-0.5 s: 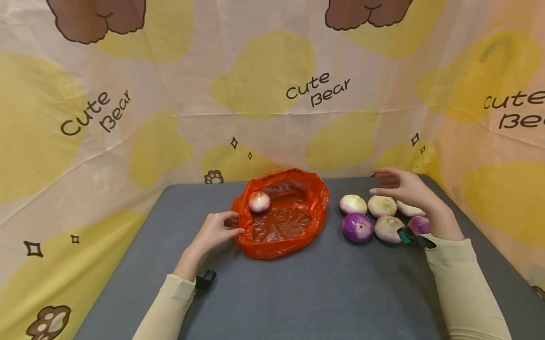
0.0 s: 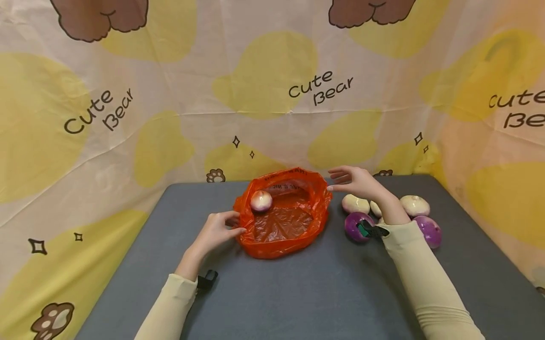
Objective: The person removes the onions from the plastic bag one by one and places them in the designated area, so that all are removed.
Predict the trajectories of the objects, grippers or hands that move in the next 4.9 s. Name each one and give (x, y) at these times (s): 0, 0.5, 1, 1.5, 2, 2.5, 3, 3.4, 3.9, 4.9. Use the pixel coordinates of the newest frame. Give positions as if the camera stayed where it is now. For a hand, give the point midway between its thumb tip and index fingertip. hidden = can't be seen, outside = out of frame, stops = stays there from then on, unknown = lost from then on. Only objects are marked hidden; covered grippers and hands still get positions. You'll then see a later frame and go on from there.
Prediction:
white and purple onion: (261, 201) (261, 201) (261, 201) (261, 201) (260, 201) (261, 203) (268, 203) (275, 203) (282, 199) (315, 192)
right hand: (326, 181) (291, 186) (269, 196) (263, 198) (258, 199) (258, 200) (268, 203) (274, 202) (282, 198) (316, 191)

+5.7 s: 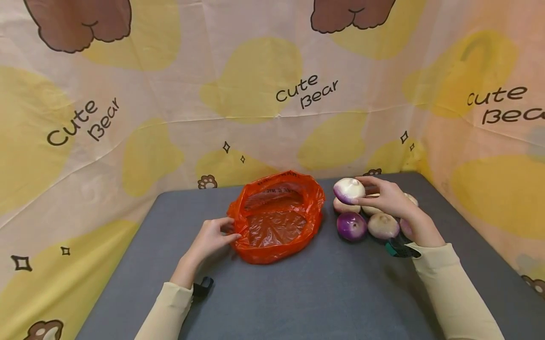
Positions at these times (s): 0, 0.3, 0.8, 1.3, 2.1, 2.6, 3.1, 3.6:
white and purple onion: (349, 191) (364, 191) (389, 193) (417, 197) (446, 217) (445, 222) (444, 226) (445, 228)
right hand: (351, 190) (367, 190) (394, 193) (424, 199) (451, 217) unknown

